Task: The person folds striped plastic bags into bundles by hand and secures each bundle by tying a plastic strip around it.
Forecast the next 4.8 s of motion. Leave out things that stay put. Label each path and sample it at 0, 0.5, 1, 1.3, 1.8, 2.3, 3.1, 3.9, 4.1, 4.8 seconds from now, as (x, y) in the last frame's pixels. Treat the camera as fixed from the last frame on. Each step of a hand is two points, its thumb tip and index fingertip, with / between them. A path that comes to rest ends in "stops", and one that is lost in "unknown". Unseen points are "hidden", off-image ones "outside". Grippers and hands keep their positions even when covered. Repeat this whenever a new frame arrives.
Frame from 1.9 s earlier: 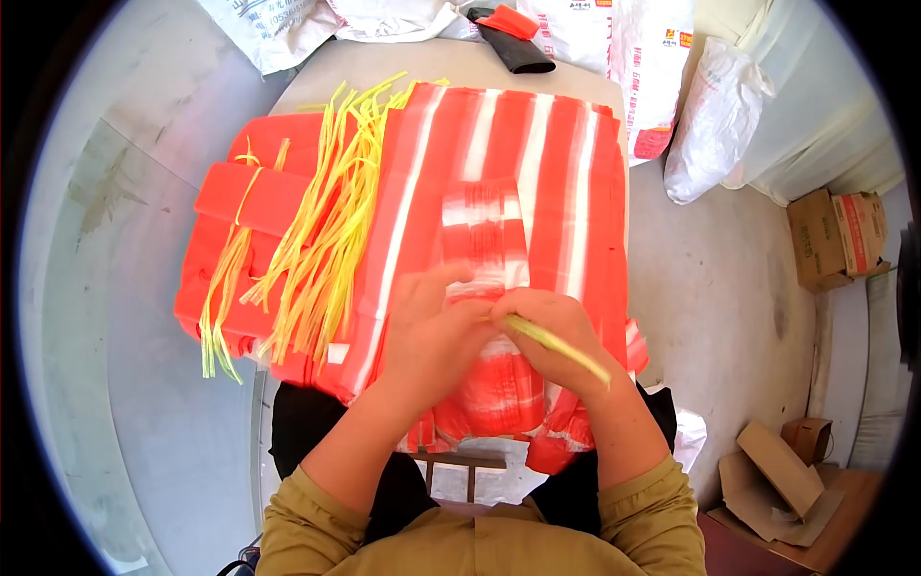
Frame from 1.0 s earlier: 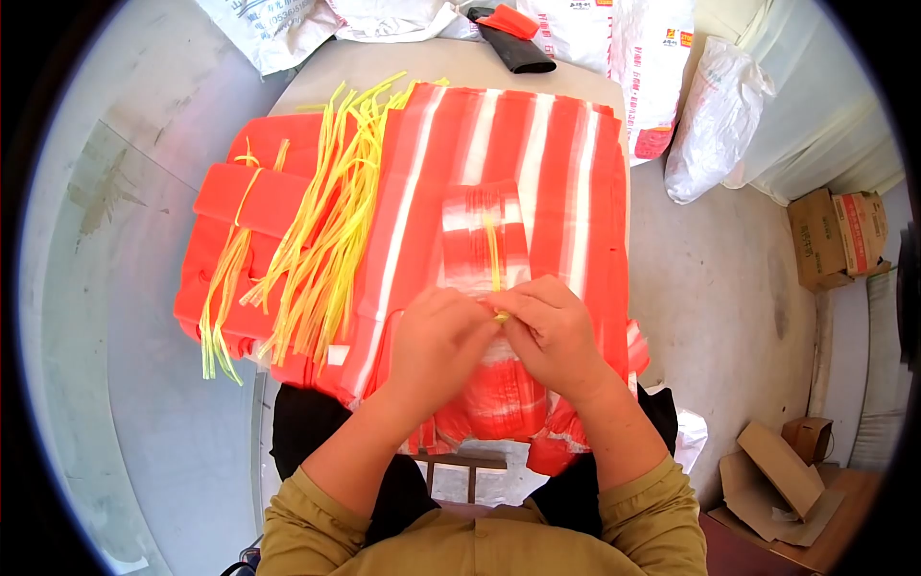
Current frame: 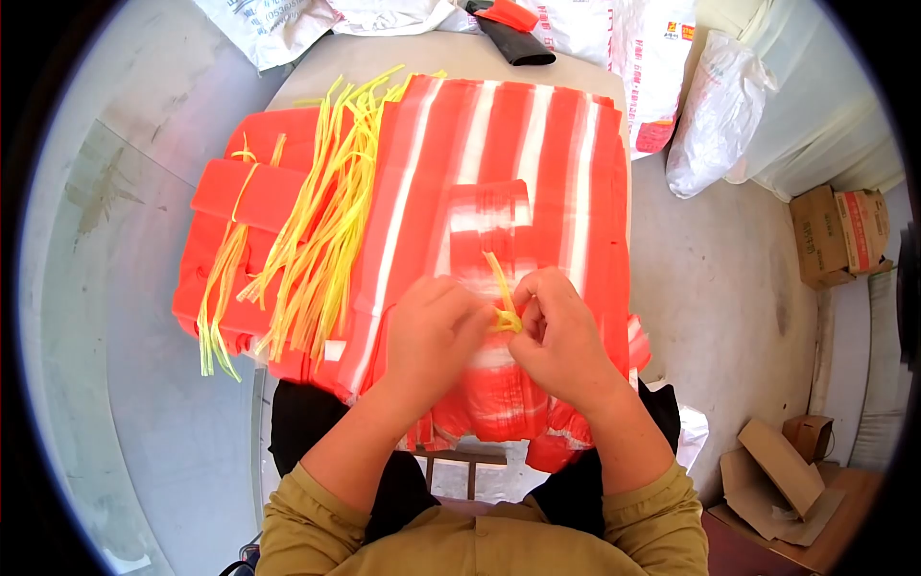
red-and-white striped bag bundle: (495, 312) (496, 312) (495, 314) (497, 313) (475, 322) (478, 318) (478, 313) (482, 313) (489, 304) (510, 284)
yellow plastic strip: (508, 320) (504, 313) (505, 318) (506, 319) (476, 321) (478, 315) (477, 309) (478, 308) (485, 301) (513, 261)
left hand: (483, 310)/(475, 310) (483, 310)/(475, 311) (453, 285)/(448, 280) (472, 344)/(469, 325) (462, 324)/(470, 300) (478, 342)/(465, 296) (488, 350)/(468, 290) (496, 356)/(462, 288) (492, 352)/(460, 285) (497, 378)/(482, 313)
right hand: (522, 332)/(520, 303) (516, 330)/(523, 317) (532, 340)/(541, 316) (528, 337)/(537, 272) (530, 311)/(532, 261) (521, 328)/(523, 262) (517, 312)/(525, 261) (518, 301)/(528, 263) (531, 288)/(541, 247) (538, 289)/(554, 244)

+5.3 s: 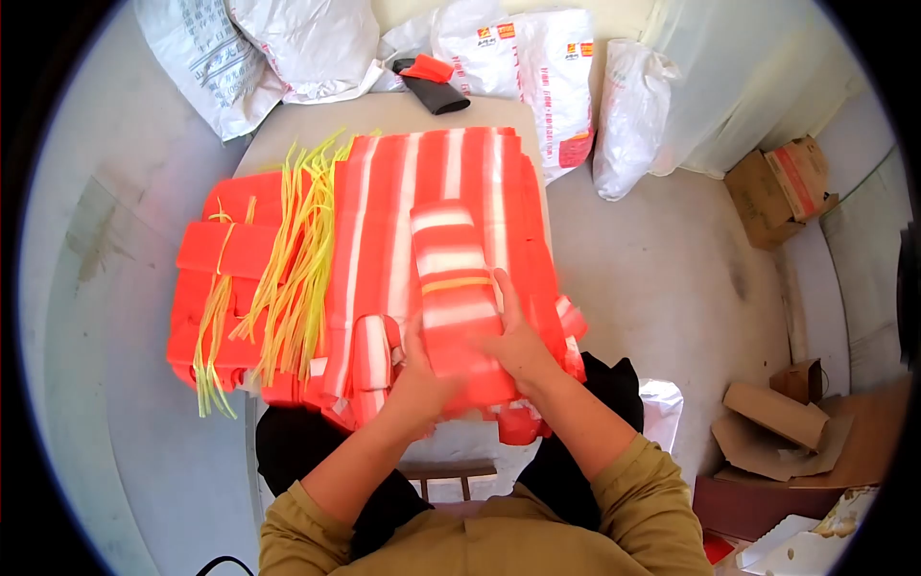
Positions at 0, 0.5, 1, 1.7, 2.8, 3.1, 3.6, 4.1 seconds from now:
red-and-white striped bag bundle: (459, 302) (533, 370) (670, 453) (619, 447) hidden hidden hidden hidden
yellow plastic strip: (456, 282) (531, 349) (673, 439) (621, 445) hidden hidden hidden hidden
red-and-white striped plastic bags: (427, 192) (427, 192) (427, 192) (427, 192) (427, 192) (427, 192) (416, 284) (415, 274)
left hand: (468, 376)/(417, 318) (543, 471)/(503, 383) (275, 406)/(302, 357) (237, 401)/(263, 365) (250, 401)/(288, 364) (258, 404)/(304, 365) (265, 403)/(310, 363) (265, 395)/(309, 360)
right hand: (470, 333)/(495, 274) (552, 423)/(561, 350) (673, 480)/(680, 447) (612, 474)/(616, 469) (651, 356)/(653, 342) (454, 380)/(439, 363) (430, 354)/(416, 334) (431, 316)/(429, 308)

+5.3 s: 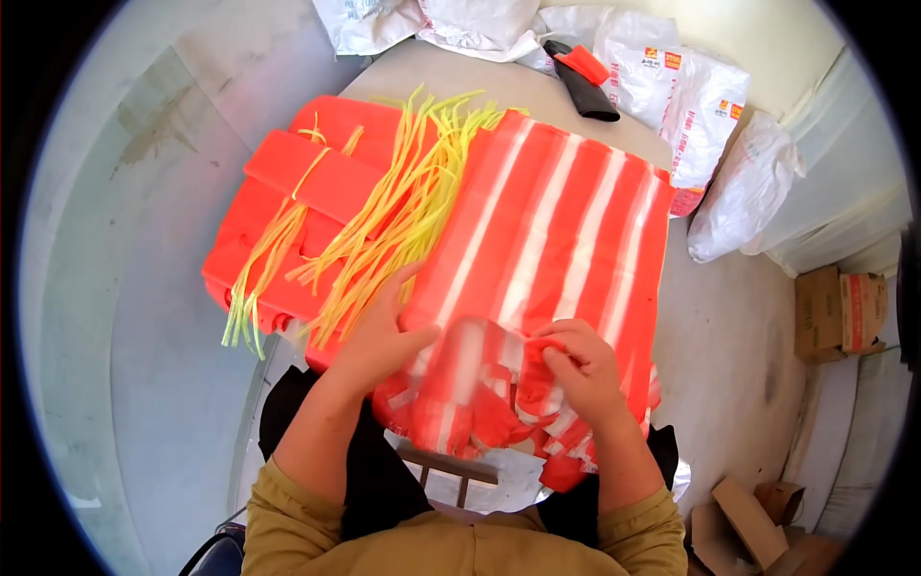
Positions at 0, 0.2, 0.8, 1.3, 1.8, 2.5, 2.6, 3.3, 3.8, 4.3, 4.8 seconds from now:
red-and-white striped plastic bags: (530, 281) (529, 283) (543, 274) stops
left hand: (433, 329)/(417, 266) (424, 340)/(417, 275) (528, 319)/(528, 276) (507, 353)/(537, 338) (518, 327)/(529, 316) (520, 342)/(534, 330) (517, 356)/(535, 346) (508, 361)/(530, 349) (509, 363)/(532, 352) (519, 350)/(536, 338) (525, 320)/(520, 307)
right hand: (545, 351)/(538, 339) (532, 373)/(525, 359) (537, 383)/(525, 371) (541, 363)/(542, 350) (640, 341)/(643, 317) (617, 410)/(597, 390) (615, 382)/(597, 372) (579, 343)/(575, 330) (559, 325)/(553, 300) (567, 328)/(568, 308) (550, 353)/(551, 330)

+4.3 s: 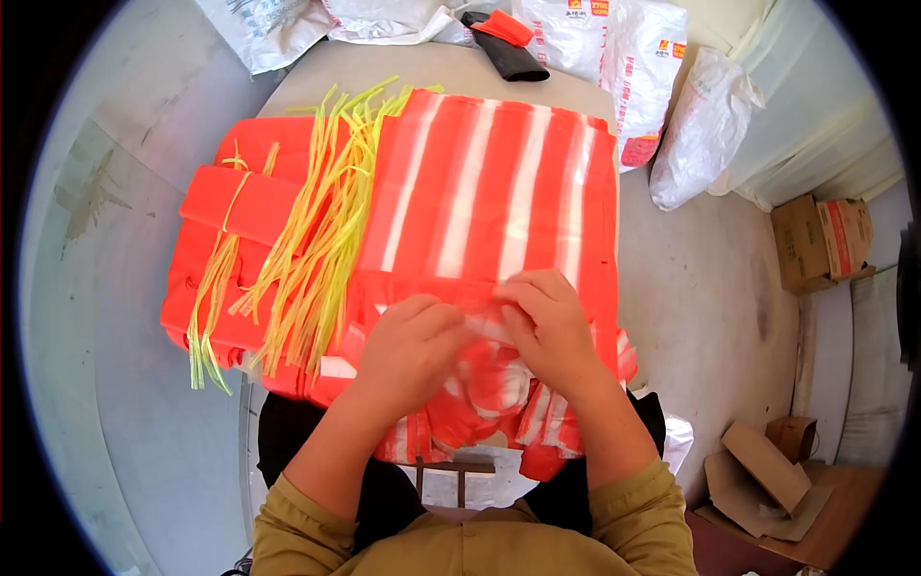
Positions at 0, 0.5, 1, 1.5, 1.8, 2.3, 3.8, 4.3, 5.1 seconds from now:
red-and-white striped plastic bags: (485, 252) (485, 246) (485, 243) (488, 244) (492, 262) (491, 264) (489, 290) stops
left hand: (456, 347)/(469, 331) (459, 311)/(449, 300) (441, 311)/(459, 290) (423, 304)/(446, 280) (419, 350)/(435, 319) (418, 340)/(436, 322) (378, 330)/(374, 314) (370, 336)/(352, 316) (366, 362)/(399, 327)
right hand: (505, 313)/(501, 291) (492, 343)/(485, 319) (503, 327)/(488, 299) (516, 322)/(501, 295) (542, 344)/(518, 322) (540, 347)/(518, 330) (581, 341)/(583, 318) (583, 342)/(588, 317) (569, 366)/(550, 330)

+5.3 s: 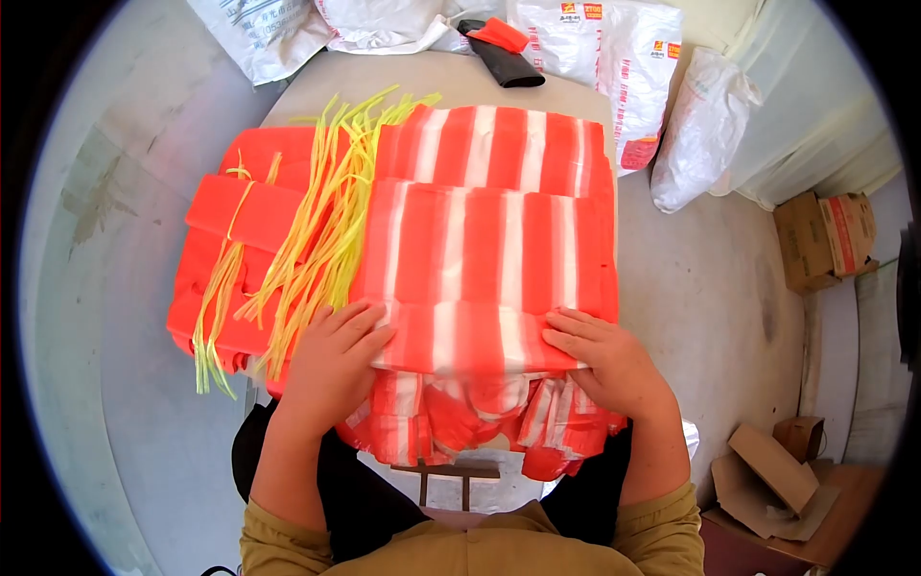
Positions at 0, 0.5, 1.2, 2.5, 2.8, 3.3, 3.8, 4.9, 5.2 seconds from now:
red-and-white striped plastic bags: (481, 288) (486, 314) (504, 313) (498, 315) (480, 313) (484, 312) (482, 329) (486, 306) (497, 296)
left hand: (358, 355)/(386, 328) (366, 333)/(368, 308) (391, 317)/(377, 271) (390, 312)/(386, 284) (431, 353)/(448, 310) (422, 368)/(448, 310) (376, 362)/(396, 334) (452, 318)/(469, 285) (428, 309)/(444, 281)
right hand: (576, 364)/(549, 332) (589, 331)/(589, 322) (615, 321)/(616, 283) (520, 369)/(497, 327) (521, 361)/(491, 323) (554, 358)/(528, 313) (567, 377)/(559, 358) (523, 328)/(499, 293) (586, 318)/(567, 290)

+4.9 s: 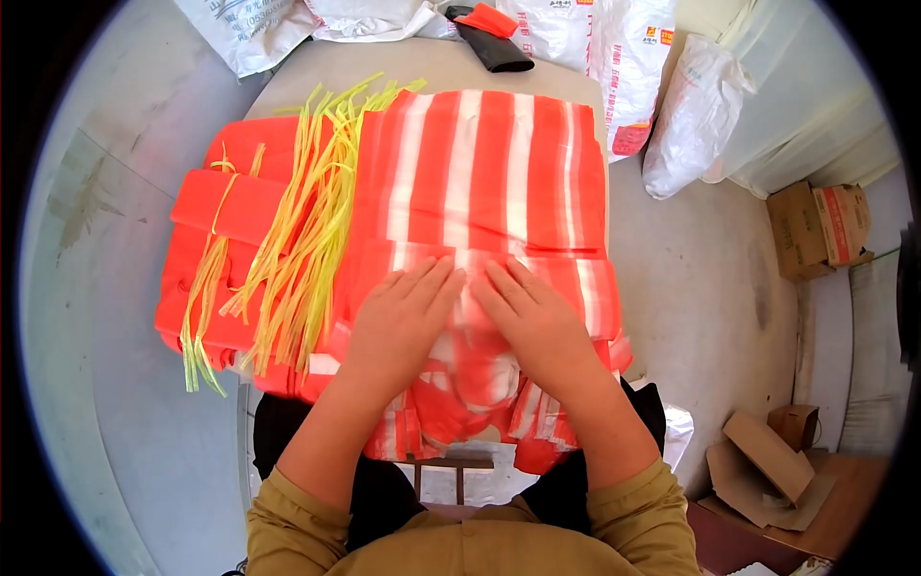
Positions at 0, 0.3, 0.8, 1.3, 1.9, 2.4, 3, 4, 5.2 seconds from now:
red-and-white striped plastic bags: (472, 295) (483, 284) (506, 257) (476, 296) (481, 297) (502, 324) (501, 330) (473, 270) (488, 256)
left hand: (437, 308)/(454, 273) (412, 300)/(428, 270) (458, 347)/(440, 281) (458, 382)/(449, 288) (462, 397)/(481, 330) (452, 421)/(486, 370) (445, 424)/(483, 374) (482, 362)/(458, 285) (319, 260)/(321, 263)
right hand: (511, 317)/(485, 281) (576, 306)/(556, 277) (578, 277)/(587, 231) (493, 320)/(482, 284) (497, 319)/(476, 286) (532, 292)/(518, 272) (504, 307)/(508, 257) (468, 347)/(516, 252) (514, 330)/(539, 244)

